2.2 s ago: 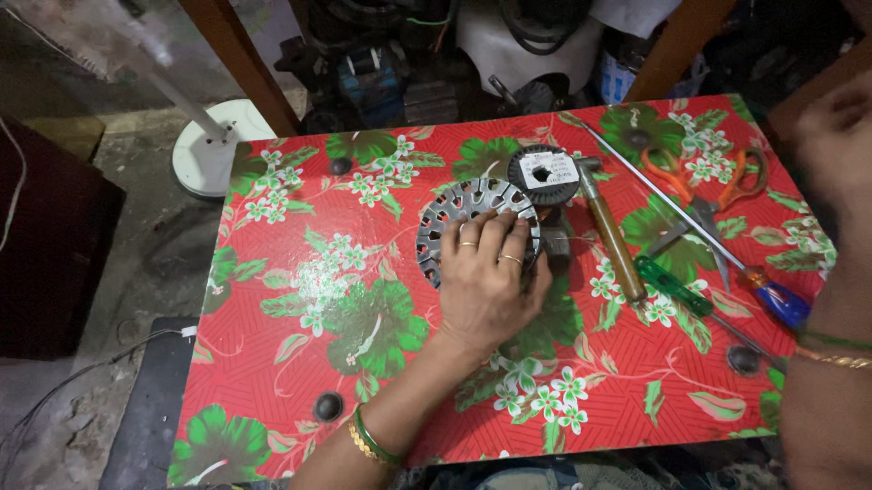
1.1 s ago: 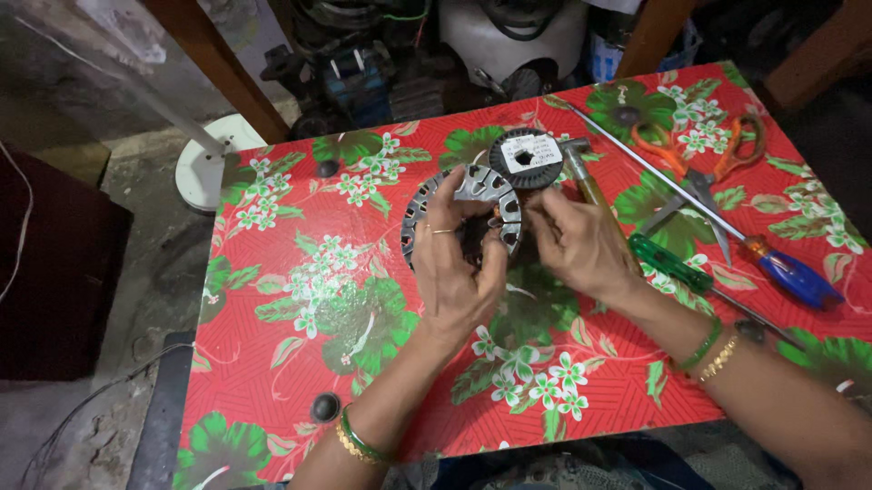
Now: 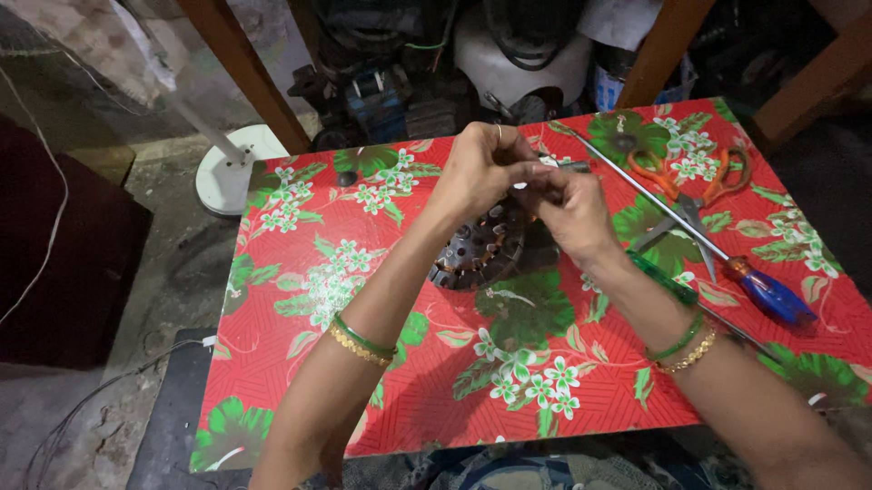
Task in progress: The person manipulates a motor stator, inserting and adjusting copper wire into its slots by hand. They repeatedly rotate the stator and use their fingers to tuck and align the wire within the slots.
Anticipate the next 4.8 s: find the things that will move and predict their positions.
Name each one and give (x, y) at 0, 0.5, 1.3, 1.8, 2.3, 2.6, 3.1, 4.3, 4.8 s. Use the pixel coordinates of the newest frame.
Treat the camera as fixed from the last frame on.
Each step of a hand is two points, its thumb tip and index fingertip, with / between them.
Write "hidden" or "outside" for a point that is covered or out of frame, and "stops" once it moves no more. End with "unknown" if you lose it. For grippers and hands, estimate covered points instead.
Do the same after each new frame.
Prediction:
thin copper wire strand: (534, 178) (518, 201) (522, 239) (539, 210) (542, 182) (536, 180) (519, 202) stops
left hand: (542, 171)/(533, 171) (516, 194)/(502, 192) (503, 245)/(503, 230) (506, 192)/(503, 174) (539, 170)/(537, 158) (548, 165)/(533, 163) (510, 188)/(497, 185) (502, 198)/(489, 195) (502, 199)/(487, 199)
right hand: (522, 195)/(519, 182) (522, 227)/(525, 228) (533, 240)/(530, 233) (561, 223)/(567, 225) (548, 191)/(553, 187) (522, 197)/(521, 198) (526, 215)/(525, 219) (525, 222)/(527, 228) (525, 211)/(525, 211)

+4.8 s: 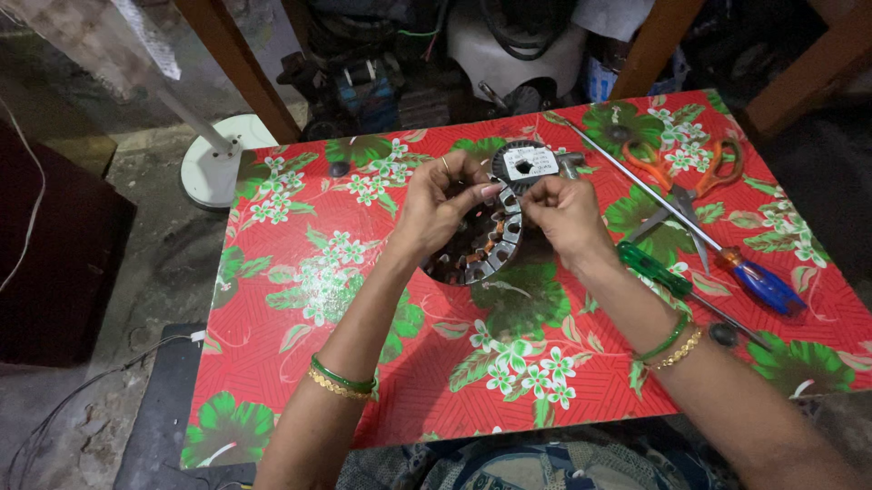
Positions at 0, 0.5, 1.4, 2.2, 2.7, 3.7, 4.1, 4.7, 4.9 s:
thin copper wire strand: (514, 197) (510, 190) (519, 192) (524, 234) (521, 231) (532, 180) (530, 189) (536, 194) (538, 192)
left hand: (497, 190)/(482, 191) (493, 177)/(481, 178) (511, 177)/(492, 173) (506, 231)/(502, 219) (500, 240)/(501, 218) (543, 169)/(536, 159) (535, 164)/(523, 162) (536, 182)/(525, 177) (539, 179)/(527, 177)
right hand: (519, 203)/(520, 203) (520, 206)/(514, 202) (524, 224)/(515, 209) (539, 240)/(531, 212) (541, 238)/(543, 236) (531, 196)/(541, 174) (529, 208)/(520, 206) (532, 214)/(520, 201) (541, 207)/(533, 204)

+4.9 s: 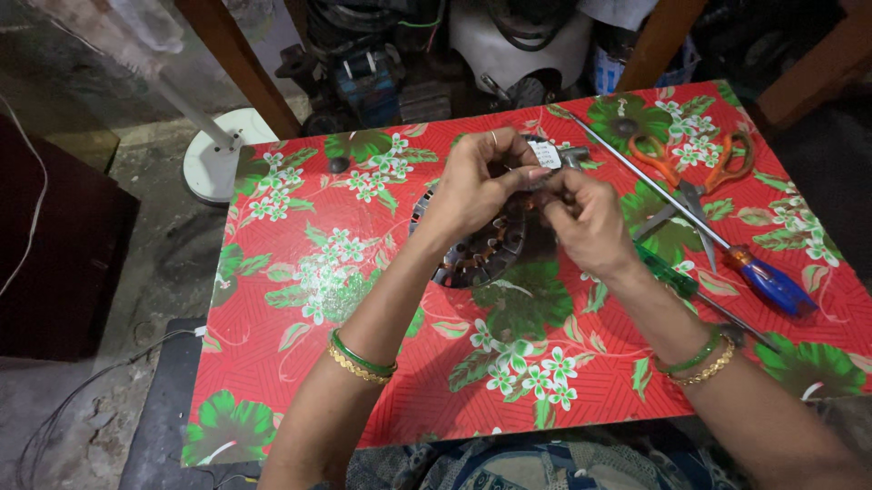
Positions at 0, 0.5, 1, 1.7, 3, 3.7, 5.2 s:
thin copper wire strand: (541, 188) (532, 189) (529, 207) (524, 198) (523, 237) (551, 202) (511, 198)
left hand: (542, 175)/(530, 173) (538, 174)/(527, 172) (536, 178)/(525, 176) (526, 189)/(509, 180) (497, 242)/(500, 228) (545, 218)/(531, 190) (504, 196)/(493, 189)
right hand: (544, 203)/(537, 199) (530, 206)/(522, 198) (531, 225)/(521, 222) (514, 228)/(501, 223) (541, 241)/(556, 245) (565, 204)/(573, 209) (512, 207)/(512, 210)

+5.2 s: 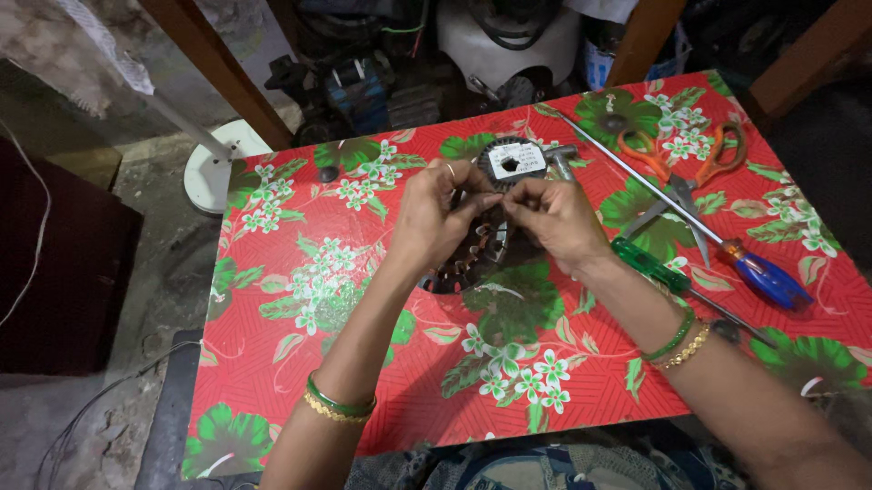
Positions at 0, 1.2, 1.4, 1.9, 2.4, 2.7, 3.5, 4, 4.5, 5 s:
round slotted metal motor stator: (459, 238) (454, 229) (453, 231) (452, 232) (452, 231) (451, 231) (464, 257) (452, 248) (460, 244) (459, 240)
thin copper wire strand: (503, 199) (561, 227) (568, 244) (556, 225) (516, 239) (517, 246) (518, 165) (510, 190) (489, 193) (500, 226)
left hand: (494, 198)/(483, 192) (495, 236)/(493, 227) (501, 232)/(499, 225) (497, 238)/(498, 222) (495, 249)/(494, 199) (493, 251)/(487, 194) (517, 170)/(512, 161) (511, 171)/(500, 175) (479, 177)/(471, 181) (473, 228)/(472, 225)
right hand: (505, 208)/(505, 211) (646, 213)/(643, 204) (709, 226)/(667, 244) (653, 203)/(641, 205) (530, 241)/(533, 244) (532, 249)/(541, 251) (526, 171)/(538, 162) (509, 211)/(516, 217) (501, 206)/(509, 207) (512, 229)/(512, 222)

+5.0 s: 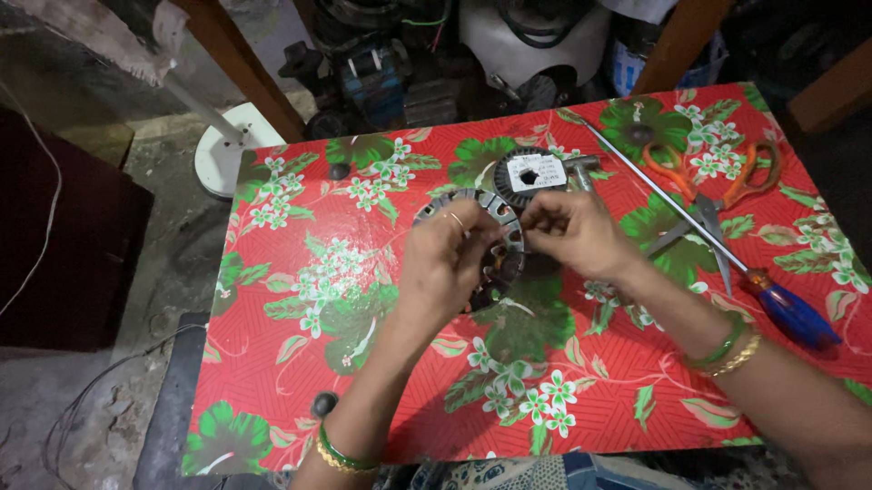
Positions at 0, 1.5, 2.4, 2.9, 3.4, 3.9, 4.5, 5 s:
thin copper wire strand: (512, 234) (524, 239) (543, 221) (521, 236) (523, 236) (512, 236) (521, 243) (534, 284)
left hand: (485, 237)/(485, 233) (477, 258)/(470, 253) (488, 243)/(493, 234) (494, 242)/(494, 234) (508, 250)/(500, 237) (498, 242)/(491, 240) (497, 240)/(486, 238) (511, 308)/(529, 271)
right hand: (525, 236)/(525, 228) (564, 222)/(568, 225) (592, 226)/(591, 184) (539, 241)/(544, 246) (538, 236)/(541, 237) (525, 239)/(525, 228) (539, 250)/(537, 247) (535, 305)/(531, 290)

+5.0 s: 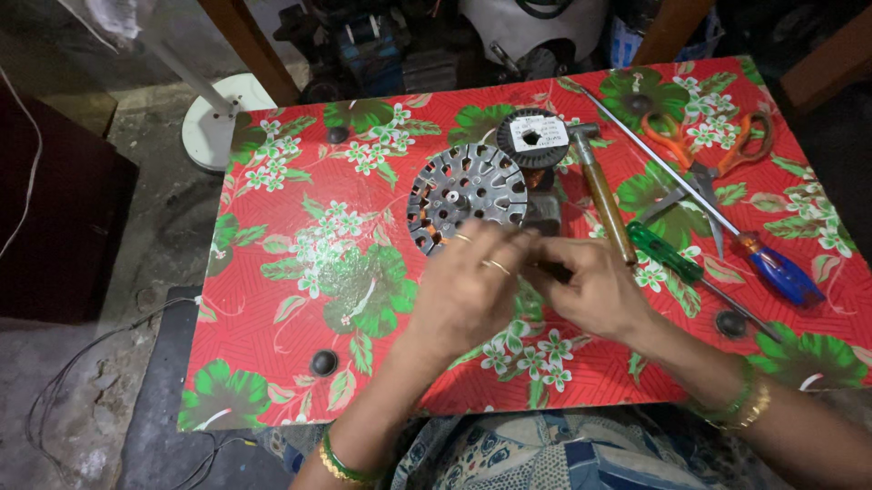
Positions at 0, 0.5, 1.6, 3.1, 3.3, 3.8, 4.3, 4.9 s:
thin copper wire strand: (531, 250) (530, 252) (510, 231) (512, 235) (524, 212) (531, 225) (542, 242) (531, 236)
left hand: (509, 272)/(528, 233) (515, 272)/(527, 256) (477, 218)/(479, 216) (479, 212)/(479, 202) (481, 212)/(481, 202) (478, 203)/(483, 196) (500, 209)/(487, 206) (496, 217)/(485, 216)
right hand: (531, 272)/(527, 258) (548, 268)/(533, 242) (531, 243)/(533, 234) (532, 249)/(529, 238) (553, 220)/(558, 226) (562, 235)/(570, 239) (579, 254)/(587, 260) (557, 260)/(566, 253)

